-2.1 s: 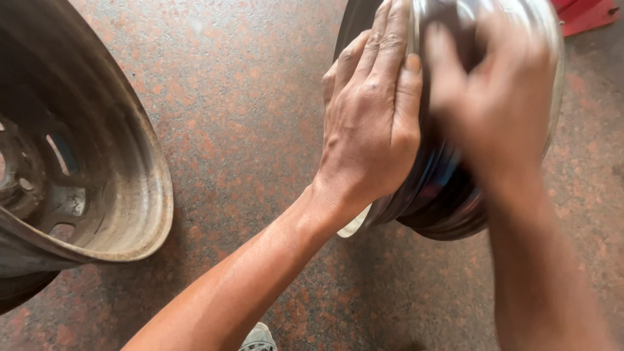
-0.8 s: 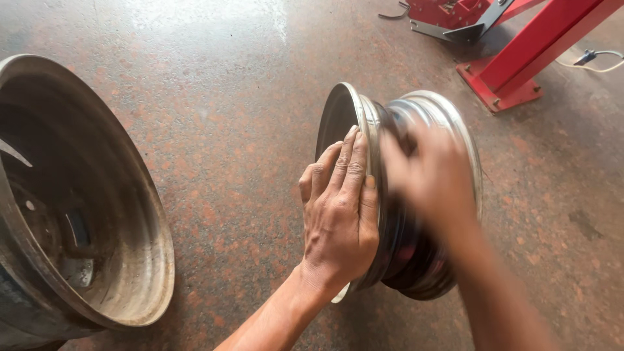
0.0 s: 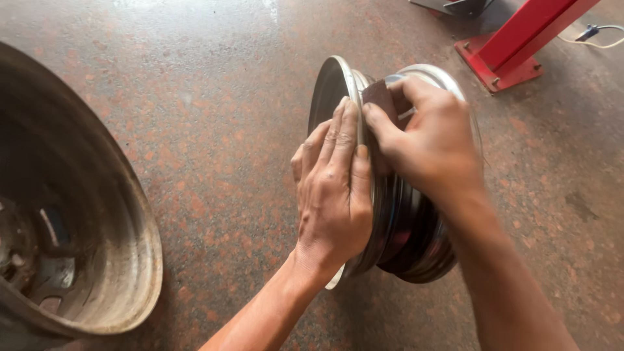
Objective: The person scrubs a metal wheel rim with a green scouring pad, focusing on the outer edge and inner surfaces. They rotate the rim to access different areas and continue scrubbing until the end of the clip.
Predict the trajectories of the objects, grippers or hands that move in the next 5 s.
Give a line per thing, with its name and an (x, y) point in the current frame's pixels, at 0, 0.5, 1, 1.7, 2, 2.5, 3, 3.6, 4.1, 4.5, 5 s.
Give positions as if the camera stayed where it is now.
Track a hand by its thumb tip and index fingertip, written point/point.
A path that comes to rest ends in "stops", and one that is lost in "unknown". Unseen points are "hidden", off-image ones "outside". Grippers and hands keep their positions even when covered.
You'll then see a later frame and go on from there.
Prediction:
shiny steel wheel rim: (395, 171) (393, 163) (396, 164) (404, 192) (393, 191) (374, 184) (292, 169) (293, 201) (264, 161) (307, 165) (331, 172)
brown abrasive pad: (379, 99) (387, 112) (391, 153) (543, 219) (504, 183) (511, 152) (397, 42) (329, 71) (347, 91) (374, 128) (311, 107)
left hand: (359, 156)/(347, 108) (356, 103)/(342, 71) (355, 121)/(344, 83) (366, 143)/(366, 102) (391, 170)/(360, 111) (441, 209)/(429, 177) (350, 214)/(332, 170) (240, 150)/(244, 130) (237, 135)/(175, 83) (283, 116)/(241, 77) (280, 134)/(267, 94)
right hand: (375, 111)/(378, 106) (377, 124)/(387, 122) (377, 134)/(380, 146) (507, 214)/(507, 217) (502, 183)/(502, 178) (521, 157)/(509, 149) (399, 39)/(395, 47) (322, 71)/(329, 76) (336, 106)/(340, 98) (362, 128)/(371, 129) (302, 117)/(306, 117)

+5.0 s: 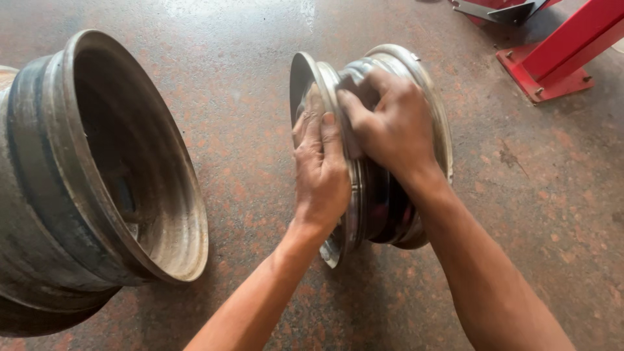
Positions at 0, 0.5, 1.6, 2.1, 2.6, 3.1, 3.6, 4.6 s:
shiny steel wheel rim: (371, 151) (369, 150) (365, 139) (367, 145) (367, 145) (361, 146) stops
brown abrasive pad: (357, 94) (362, 140) (355, 148) (349, 118) (352, 109) (349, 184) (324, 149) (325, 134)
left hand: (331, 115)/(319, 83) (327, 132)/(312, 99) (310, 88)/(303, 56) (316, 111)/(308, 76) (321, 117)/(311, 78) (316, 123)/(310, 85) (348, 195)/(332, 169) (345, 187)/(335, 171)
right hand: (348, 102)/(351, 102) (341, 126)/(346, 133) (339, 127)/(340, 129) (337, 123)/(340, 127) (338, 107)/(333, 110) (343, 174)/(343, 178) (333, 170)/(327, 147) (327, 143)/(322, 125)

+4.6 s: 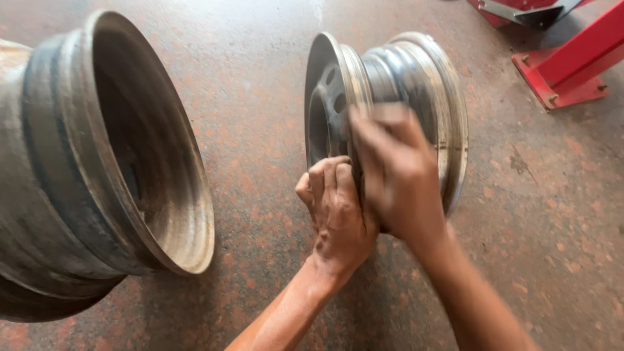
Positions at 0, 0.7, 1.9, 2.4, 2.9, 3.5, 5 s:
shiny steel wheel rim: (387, 135) (389, 130) (387, 125) (386, 127) (386, 126) (389, 131) (389, 160)
brown abrasive pad: (353, 122) (348, 145) (351, 124) (340, 92) (344, 140) (350, 121) (445, 71)
left hand: (365, 182)/(357, 163) (365, 184)/(356, 160) (366, 177)/(356, 158) (367, 171)/(354, 159) (366, 173)/(356, 161) (366, 179)/(356, 166) (314, 152)/(299, 167)
right hand: (354, 133)/(350, 112) (355, 147)/(348, 127) (355, 124)/(347, 108) (348, 106)/(341, 89) (353, 143)/(347, 125) (364, 120)/(355, 95) (464, 55)/(452, 68)

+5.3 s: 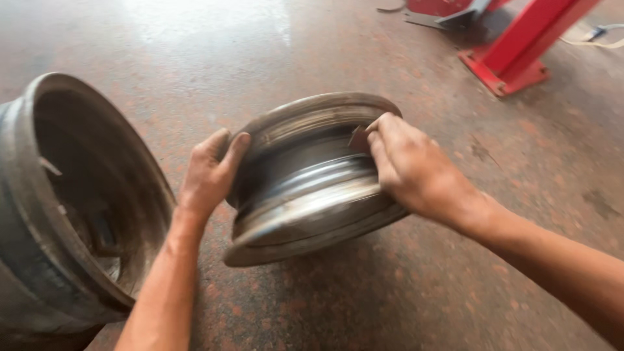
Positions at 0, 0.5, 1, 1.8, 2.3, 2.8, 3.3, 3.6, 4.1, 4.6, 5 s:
shiny steel wheel rim: (317, 177) (350, 178) (356, 180) (360, 175) (365, 178) (368, 179) (372, 178) (372, 179) (374, 177) stops
brown abrasive pad: (360, 139) (423, 125) (440, 153) (426, 125) (380, 121) (430, 130) (405, 123) (378, 121) (437, 126) (382, 119) (398, 117)
left hand: (244, 136)/(240, 155) (331, 149)/(290, 111) (345, 156)/(304, 120) (350, 158)/(311, 124) (360, 155)/(325, 123) (365, 154)/(334, 123) (382, 154)/(352, 120) (380, 153)/(350, 118) (380, 152)/(361, 110) (374, 153)/(353, 112) (383, 153)/(363, 111)
right hand: (375, 135)/(376, 136) (427, 132)/(424, 123) (426, 158)/(427, 141) (414, 126)/(423, 126) (398, 130)/(405, 130) (419, 132)/(425, 131) (418, 132)/(421, 129) (395, 124)/(399, 125) (441, 136)/(437, 128) (410, 131)/(400, 125) (420, 131)/(409, 121)

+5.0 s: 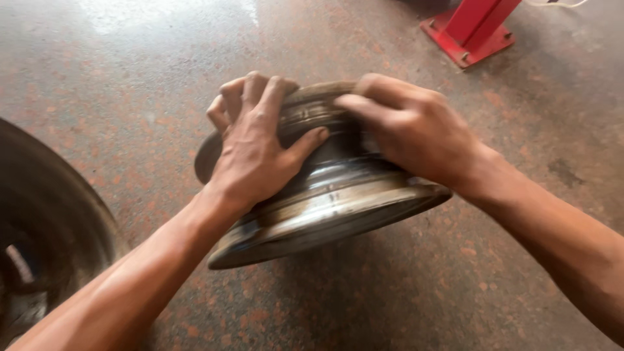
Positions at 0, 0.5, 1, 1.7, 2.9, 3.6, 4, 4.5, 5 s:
shiny steel wheel rim: (320, 171) (317, 178) (314, 182) (321, 177) (315, 178) (293, 181) (279, 176) stops
brown abrasive pad: (338, 102) (370, 105) (298, 113) (334, 104) (398, 113) (398, 120) (339, 106) (306, 110) (335, 106)
left hand: (327, 146)/(298, 98) (318, 152)/(289, 104) (322, 153)/(298, 102) (316, 149)/(296, 100) (290, 145)/(264, 101) (265, 163)/(229, 114) (261, 148)/(218, 105) (263, 153)/(231, 115) (264, 151)/(231, 112)
right hand: (365, 118)/(350, 107) (363, 122)/(352, 107) (333, 123)/(318, 116) (365, 119)/(355, 109) (390, 116)/(383, 108) (413, 99)/(394, 90) (341, 110)/(337, 106) (306, 114)/(309, 110) (330, 112)/(334, 107)

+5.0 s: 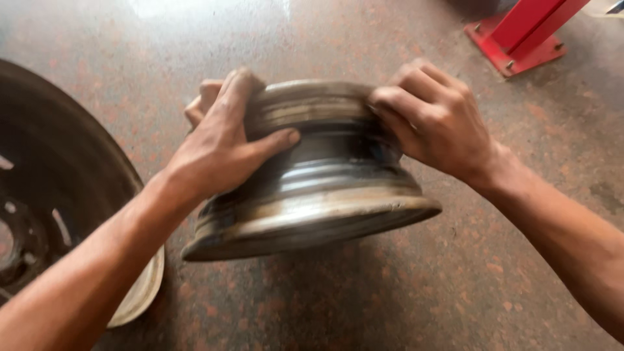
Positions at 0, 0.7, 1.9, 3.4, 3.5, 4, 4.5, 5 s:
shiny steel wheel rim: (310, 171) (314, 167) (318, 174) (328, 175) (324, 171) (331, 165) (356, 165) (371, 178)
brown abrasive pad: (374, 102) (390, 102) (382, 109) (368, 95) (371, 91) (436, 109) (382, 83) (480, 120)
left hand: (297, 141)/(269, 100) (309, 140)/(280, 99) (327, 146)/(305, 99) (349, 149)/(334, 95) (348, 149)/(334, 97) (333, 138)/(291, 95) (371, 134)/(341, 93) (341, 141)/(303, 114)
right hand: (368, 107)/(373, 103) (373, 103)/(379, 100) (381, 115)/(389, 114) (371, 110)/(373, 99) (373, 107)/(376, 97) (419, 110)/(427, 99) (386, 100)/(401, 85) (470, 127)/(473, 126)

